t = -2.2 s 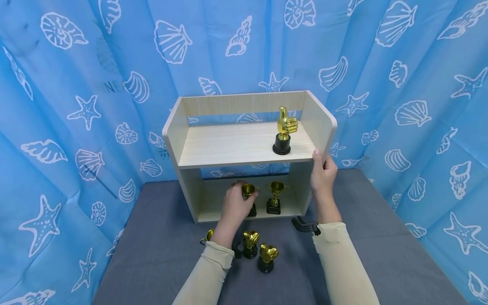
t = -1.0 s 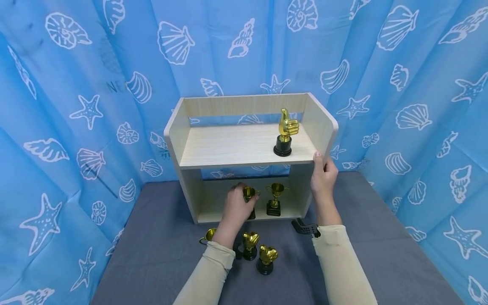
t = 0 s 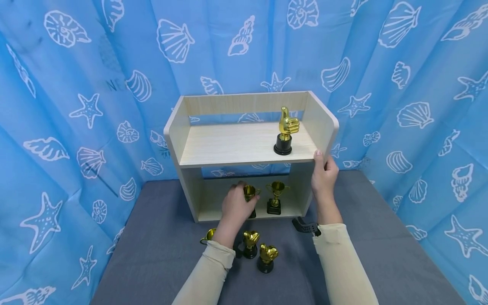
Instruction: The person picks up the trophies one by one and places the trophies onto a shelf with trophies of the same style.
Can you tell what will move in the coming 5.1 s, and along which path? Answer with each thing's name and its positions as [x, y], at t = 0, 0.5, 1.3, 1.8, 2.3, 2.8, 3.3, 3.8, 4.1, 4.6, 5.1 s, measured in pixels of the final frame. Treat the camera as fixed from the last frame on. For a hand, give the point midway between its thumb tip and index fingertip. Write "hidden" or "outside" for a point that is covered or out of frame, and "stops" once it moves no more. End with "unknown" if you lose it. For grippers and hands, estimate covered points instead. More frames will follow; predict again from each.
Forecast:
left hand: [258, 190] [256, 191] [251, 191] [248, 191] [245, 197] [242, 201] [239, 205] [237, 209] [235, 211] [234, 215] [233, 222]

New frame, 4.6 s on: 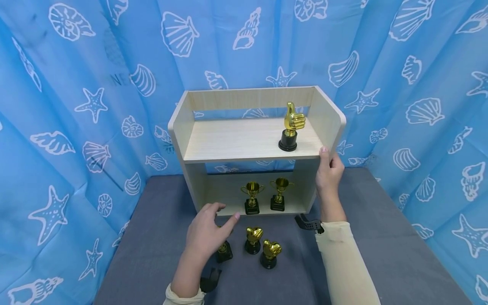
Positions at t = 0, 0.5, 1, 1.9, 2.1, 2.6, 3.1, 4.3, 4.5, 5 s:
left hand: [237, 211] [237, 218] [236, 223] [237, 235] [236, 235] [235, 234] [234, 234] [235, 232] [235, 231] [234, 228]

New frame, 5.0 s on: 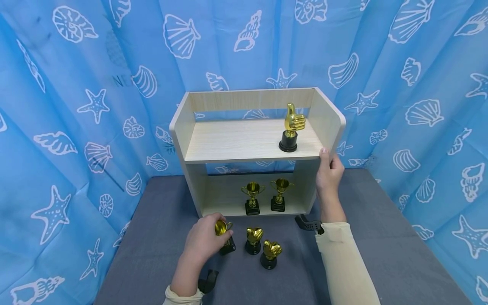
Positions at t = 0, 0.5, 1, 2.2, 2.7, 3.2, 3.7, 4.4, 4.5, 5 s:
gold cup trophy with black base: [223, 236] [223, 235] [223, 233] [222, 227] [222, 227] stops
left hand: [235, 228] [234, 226] [234, 223] [231, 217] [231, 216] [230, 214] stops

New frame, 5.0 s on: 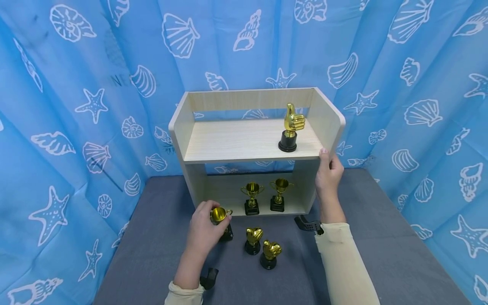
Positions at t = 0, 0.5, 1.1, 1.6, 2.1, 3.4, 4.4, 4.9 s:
gold cup trophy with black base: [222, 224] [222, 223] [222, 222] [222, 221] [222, 220] [224, 218] [226, 216] [226, 214]
left hand: [231, 212] [232, 211] [232, 210] [232, 209] [233, 209] [235, 208] [236, 205] [236, 203]

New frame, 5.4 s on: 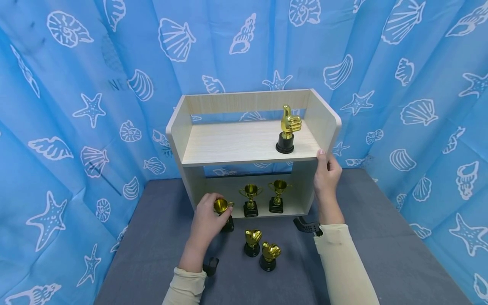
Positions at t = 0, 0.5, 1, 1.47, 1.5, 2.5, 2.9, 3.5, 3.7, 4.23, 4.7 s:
gold cup trophy with black base: [223, 215] [222, 214] [222, 213] [223, 210] [223, 211] [224, 208] [224, 204] [225, 202] stops
left hand: [234, 204] [233, 203] [232, 202] [233, 200] [233, 200] [235, 196] [234, 194] [235, 191] stops

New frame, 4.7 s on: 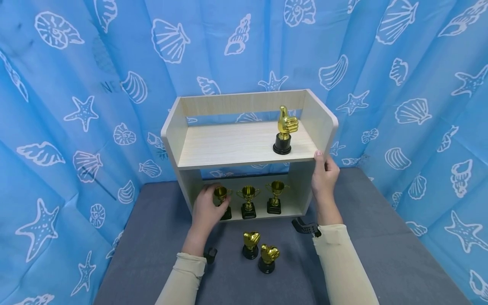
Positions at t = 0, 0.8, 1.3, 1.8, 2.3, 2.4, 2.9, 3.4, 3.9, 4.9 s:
left hand: [232, 192] [226, 195] [224, 196] [223, 200] [226, 204] [227, 207] [234, 215] [239, 221] [243, 224] [250, 230]
right hand: [320, 152] [321, 151] [320, 154] [320, 154] [320, 154] [320, 153] [322, 150] [321, 144] [323, 142] [318, 148]

